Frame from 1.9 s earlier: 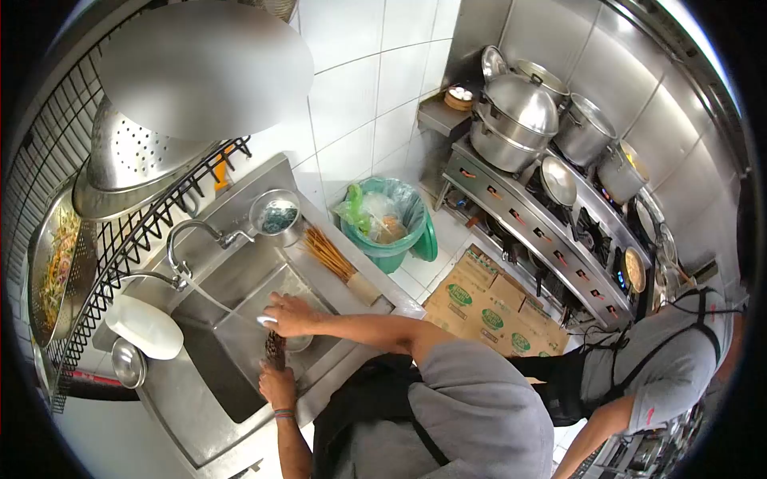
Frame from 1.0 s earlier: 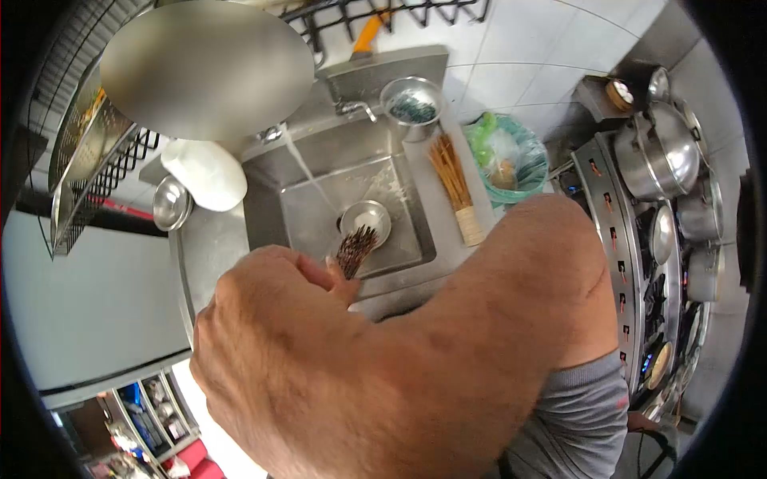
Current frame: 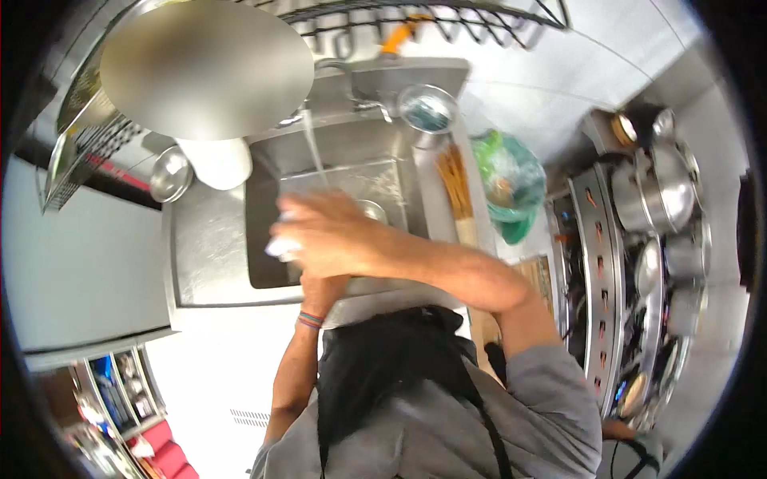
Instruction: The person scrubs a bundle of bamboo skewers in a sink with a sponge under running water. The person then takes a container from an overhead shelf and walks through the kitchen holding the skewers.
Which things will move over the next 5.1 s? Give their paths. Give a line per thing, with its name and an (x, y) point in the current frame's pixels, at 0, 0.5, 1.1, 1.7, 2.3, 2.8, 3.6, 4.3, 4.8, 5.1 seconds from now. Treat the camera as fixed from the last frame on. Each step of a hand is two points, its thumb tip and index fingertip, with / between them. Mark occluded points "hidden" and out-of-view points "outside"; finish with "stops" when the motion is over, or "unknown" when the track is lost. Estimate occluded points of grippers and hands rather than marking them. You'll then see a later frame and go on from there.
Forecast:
bundle of bamboo skewers: (342, 244) (332, 235) (318, 242) (327, 231) (314, 262) (315, 266) (323, 265) (321, 243) (316, 257) (325, 264)
light blue sponge: (285, 243) (347, 197) (313, 224) (342, 188) (331, 211) (330, 203) (347, 181) (338, 260) (342, 192) (327, 214)
left hand: (348, 269)/(334, 253) (333, 260)/(315, 248) (328, 251)/(313, 240) (329, 254)/(307, 237) (324, 244)/(324, 237) (321, 248)/(323, 244) (328, 251)/(331, 250) (301, 223)/(330, 223) (298, 235)/(324, 244) (310, 236)/(336, 247)
right hand: (293, 255)/(286, 237) (343, 203)/(341, 187) (311, 233)/(308, 218) (336, 193)/(339, 183) (328, 224)/(325, 198) (329, 215)/(324, 195) (342, 187)/(340, 175) (339, 274)/(330, 250) (340, 204)/(340, 188) (328, 227)/(324, 212)

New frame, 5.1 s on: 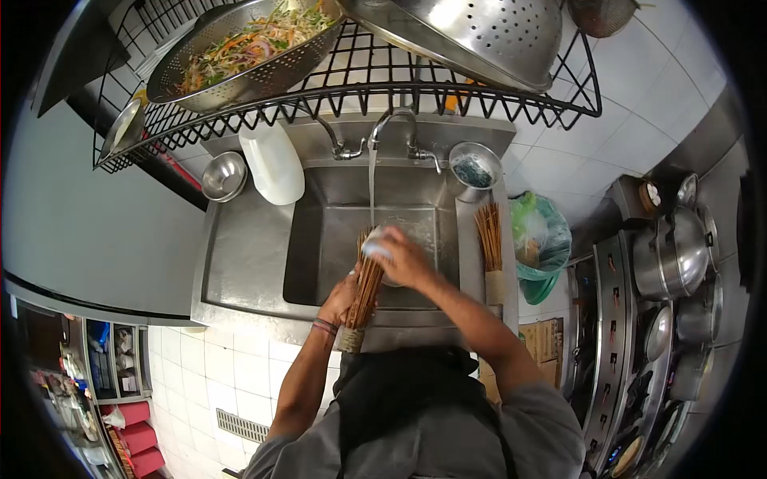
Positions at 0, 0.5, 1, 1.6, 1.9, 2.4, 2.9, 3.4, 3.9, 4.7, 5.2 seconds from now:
bundle of bamboo skewers: (363, 291) (364, 291) (356, 269) (362, 273) (371, 279) (366, 267) (369, 268) (365, 272) (364, 277) (370, 285) (367, 272)
light blue sponge: (376, 245) (371, 271) (401, 245) (387, 235) (388, 236) (367, 286) (366, 285) (366, 289) (376, 253) (369, 269) (364, 288)
right hand: (375, 258)/(373, 244) (369, 283)/(364, 271) (397, 255)/(398, 240) (385, 245)/(385, 231) (385, 249)/(384, 233) (368, 297)/(362, 282) (369, 291)/(362, 279) (367, 303)/(361, 285) (376, 268)/(374, 251) (370, 283)/(368, 269) (365, 302)/(358, 284)

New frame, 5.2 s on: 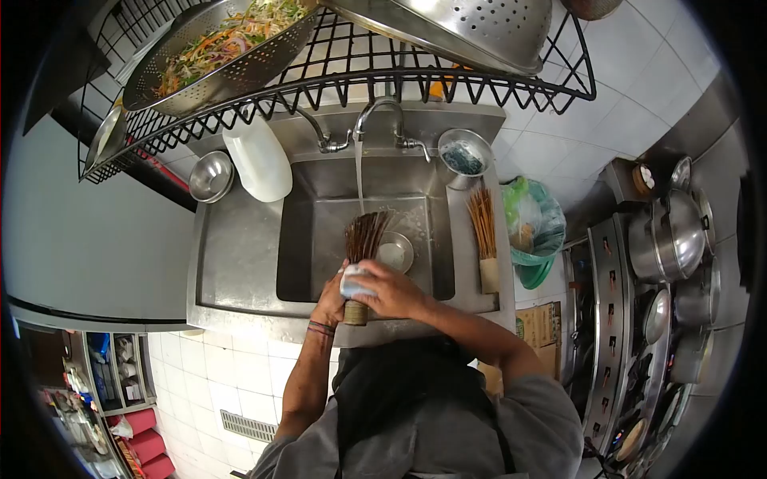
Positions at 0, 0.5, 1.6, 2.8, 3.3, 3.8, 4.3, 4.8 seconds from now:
bundle of bamboo skewers: (360, 266) (358, 265) (357, 265) (352, 265) (363, 265) (364, 270) (365, 273) (372, 277)
light blue sponge: (356, 283) (363, 272) (378, 247) (362, 271) (392, 235) (397, 216) (405, 214) (386, 226)
left hand: (341, 263)/(360, 266) (338, 261)/(359, 264) (345, 262)/(362, 268) (336, 265)/(358, 270) (347, 269)/(371, 275) (344, 269)/(369, 274) (348, 277)/(370, 282) (358, 272)/(377, 279)
right hand: (358, 297)/(350, 279) (362, 291)/(355, 269) (379, 261)/(375, 242) (361, 289)/(354, 269) (388, 246)/(392, 229) (390, 227)/(393, 213) (401, 221)/(402, 208) (383, 235)/(383, 222)

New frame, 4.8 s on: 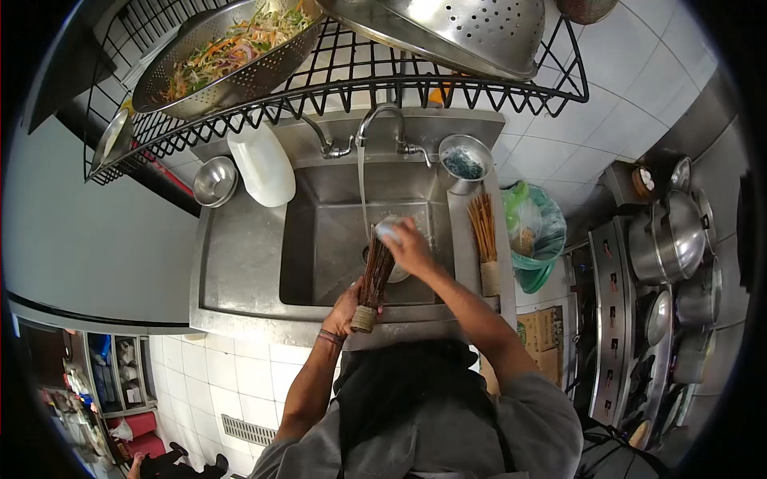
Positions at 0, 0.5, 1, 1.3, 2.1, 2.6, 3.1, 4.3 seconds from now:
bundle of bamboo skewers: (374, 280) (367, 278) (361, 277) (343, 276) (342, 270) (351, 250) (344, 200) (349, 189)
light blue sponge: (388, 230) (396, 225) (379, 242) (428, 225) (409, 178) (462, 162) stops
left hand: (360, 275)/(379, 282) (351, 273)/(380, 281) (345, 268)/(373, 275) (351, 280)/(353, 264) (354, 287)/(341, 275) (342, 227)/(347, 231) (349, 180)/(354, 179) (346, 174)/(364, 172)
right hand: (385, 239)/(385, 226) (391, 236)/(392, 220) (375, 256)/(373, 240) (424, 224)/(423, 217) (405, 186)/(410, 173) (358, 190)/(355, 179) (344, 165)/(345, 164) (352, 174)/(352, 171)

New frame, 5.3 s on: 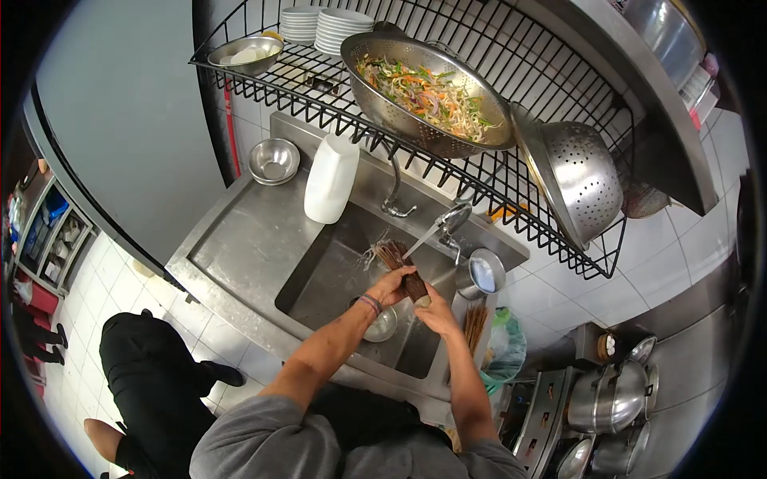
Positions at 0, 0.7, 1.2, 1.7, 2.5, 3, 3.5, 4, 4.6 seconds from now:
bundle of bamboo skewers: (404, 272) (417, 286) (451, 313) (382, 260) (386, 260) (385, 269) (396, 271) (387, 268) (395, 260)
left hand: (414, 267)/(414, 268) (395, 260)/(408, 266) (371, 278)/(369, 284) (392, 254)/(402, 264) (395, 251)/(405, 255) (404, 267)/(411, 272) (404, 261)/(405, 266) (402, 262)/(399, 262) (404, 253)/(405, 253)
right hand: (416, 309)/(423, 281) (442, 315)/(427, 283) (465, 324)/(454, 303) (399, 268)/(395, 279) (407, 252)/(400, 245) (412, 301)/(408, 265) (404, 303)/(410, 277) (397, 298)/(406, 277) (410, 288)/(416, 264)

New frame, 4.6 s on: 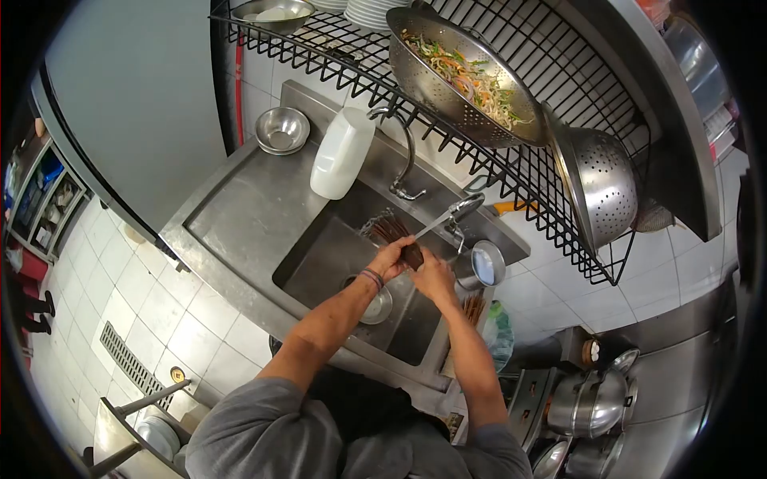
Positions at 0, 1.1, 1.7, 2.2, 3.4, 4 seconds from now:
bundle of bamboo skewers: (401, 243) (440, 300) (397, 243) (370, 243) (395, 240) (410, 252)
left hand: (411, 237)/(411, 237) (357, 278)/(355, 264) (401, 242)/(407, 254) (382, 230)/(388, 237) (409, 239)/(416, 243) (422, 245)/(414, 241)
right hand: (414, 274)/(423, 249) (457, 332)/(455, 303) (415, 250)/(403, 256) (413, 234)/(410, 228) (408, 253)/(414, 242) (425, 284)/(436, 258)

